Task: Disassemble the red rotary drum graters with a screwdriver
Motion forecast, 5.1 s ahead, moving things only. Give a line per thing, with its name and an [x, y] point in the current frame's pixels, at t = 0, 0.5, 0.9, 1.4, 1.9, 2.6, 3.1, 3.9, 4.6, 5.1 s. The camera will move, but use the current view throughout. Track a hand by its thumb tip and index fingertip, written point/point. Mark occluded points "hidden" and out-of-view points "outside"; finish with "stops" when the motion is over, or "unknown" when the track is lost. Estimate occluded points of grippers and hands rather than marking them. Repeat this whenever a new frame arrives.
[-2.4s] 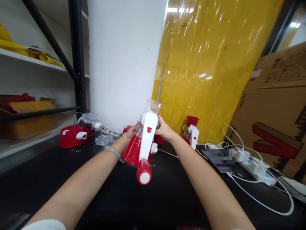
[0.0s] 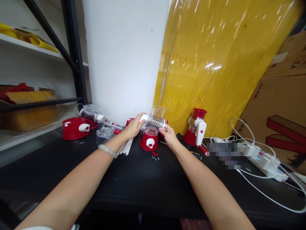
white crank handle with red grip: [142, 121] [143, 120] [144, 120] [144, 120] [143, 120] [143, 120] [143, 121] [142, 121] [125, 127] [126, 134]
left hand: [145, 120]/[145, 114] [146, 120]/[145, 114] [146, 121]/[146, 114] [146, 120]/[145, 115] [146, 118]/[146, 115] [147, 118]/[147, 118] [148, 118]/[148, 118] [148, 117]/[147, 119] [131, 106]/[132, 110] [138, 116]/[137, 118]

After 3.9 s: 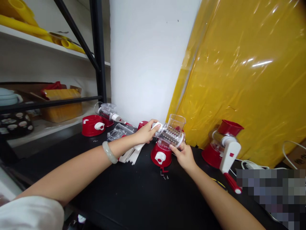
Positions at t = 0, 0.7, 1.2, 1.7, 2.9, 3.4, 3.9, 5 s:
white crank handle with red grip: [154, 128] [135, 132] [134, 139] [134, 140] [135, 141] [138, 145] [140, 149] [139, 158]
perforated steel grater drum: [173, 136] [174, 138] [174, 138] [174, 138] [174, 138] [177, 140] [196, 139] [192, 145]
left hand: [161, 125]/[160, 125] [143, 111]/[145, 114] [150, 122]/[150, 123] [150, 124]/[147, 129] [152, 126]/[149, 131] unknown
right hand: [170, 145]/[168, 144] [169, 145]/[169, 143] [182, 140]/[177, 152] [181, 140]/[174, 149] [180, 140]/[173, 149] [184, 140]/[178, 148] [205, 130]/[203, 144] [200, 144]/[202, 142]

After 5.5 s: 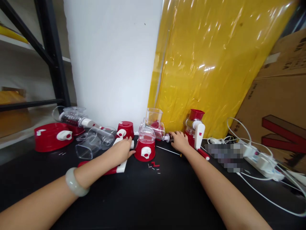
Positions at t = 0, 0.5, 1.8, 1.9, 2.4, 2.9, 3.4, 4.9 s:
red grater base with white knob: [145, 151] [145, 151] [145, 152] [145, 153] [145, 153] [145, 152] [144, 150] [126, 112]
clear plastic grater housing: [152, 127] [152, 127] [149, 129] [149, 131] [148, 131] [151, 124] [168, 122] [170, 121]
perforated steel grater drum: [171, 137] [170, 136] [175, 144] stops
left hand: [133, 151]/[132, 139] [135, 159]/[137, 135] [148, 147]/[143, 145] [148, 147]/[139, 147] [146, 146]/[137, 149] [146, 147]/[136, 148] [147, 146]/[142, 127] [131, 108]/[123, 98]
right hand: [173, 143]/[169, 133] [170, 140]/[170, 131] [146, 114]/[151, 110] [146, 114]/[151, 110] [145, 114]/[149, 109] [156, 109]/[156, 102] [174, 99]/[174, 104] [176, 99]/[177, 103]

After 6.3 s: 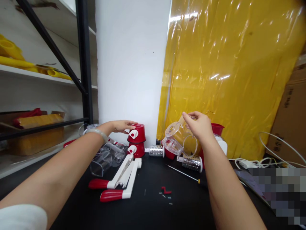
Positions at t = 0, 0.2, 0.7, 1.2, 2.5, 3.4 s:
clear plastic grater housing: [181, 137] [181, 137] [178, 139] [177, 139] [160, 158] [156, 163]
left hand: [136, 129]/[140, 126] [137, 129]/[141, 126] [141, 131]/[138, 126] [141, 134]/[138, 125] [157, 167]/[146, 167] [148, 173]/[141, 170]
right hand: [182, 113]/[185, 118] [182, 113]/[185, 118] [179, 115]/[182, 119] [177, 116]/[180, 119] [152, 138]/[158, 133] [147, 158]/[153, 141]

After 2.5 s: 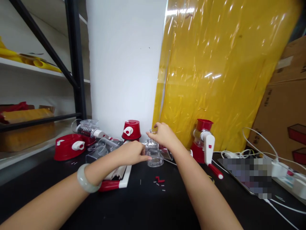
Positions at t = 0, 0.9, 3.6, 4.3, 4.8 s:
clear plastic grater housing: [154, 151] [151, 155] [154, 144] [161, 142] [156, 136]
left hand: [152, 158]/[142, 159] [143, 165]/[136, 162] unknown
right hand: [147, 133]/[153, 128] [143, 151]/[149, 136] [156, 128]/[156, 126] unknown

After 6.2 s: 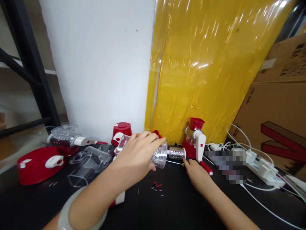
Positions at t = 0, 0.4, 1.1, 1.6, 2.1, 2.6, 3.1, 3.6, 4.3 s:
clear plastic grater housing: [147, 153] [145, 167] [138, 163] [137, 163] [139, 165] [139, 166] [141, 167] [142, 168] [143, 170]
black and yellow screwdriver: [181, 164] [183, 166] [179, 161] [181, 161] [181, 162] [182, 162] [184, 161] [185, 161] [188, 160]
left hand: [153, 166]/[165, 140] [149, 179]/[151, 159] [141, 174]/[140, 153] [140, 170]/[141, 152] [140, 172]/[143, 154] [141, 173]/[144, 155] [143, 176]/[145, 157] [144, 176]/[146, 157] [145, 180]/[146, 158]
right hand: [192, 169]/[184, 160] [192, 168]/[188, 168] [187, 170]/[184, 166] [190, 168]/[186, 163] [190, 167]/[186, 163] [190, 167]/[187, 164] [193, 165]/[187, 159] unknown

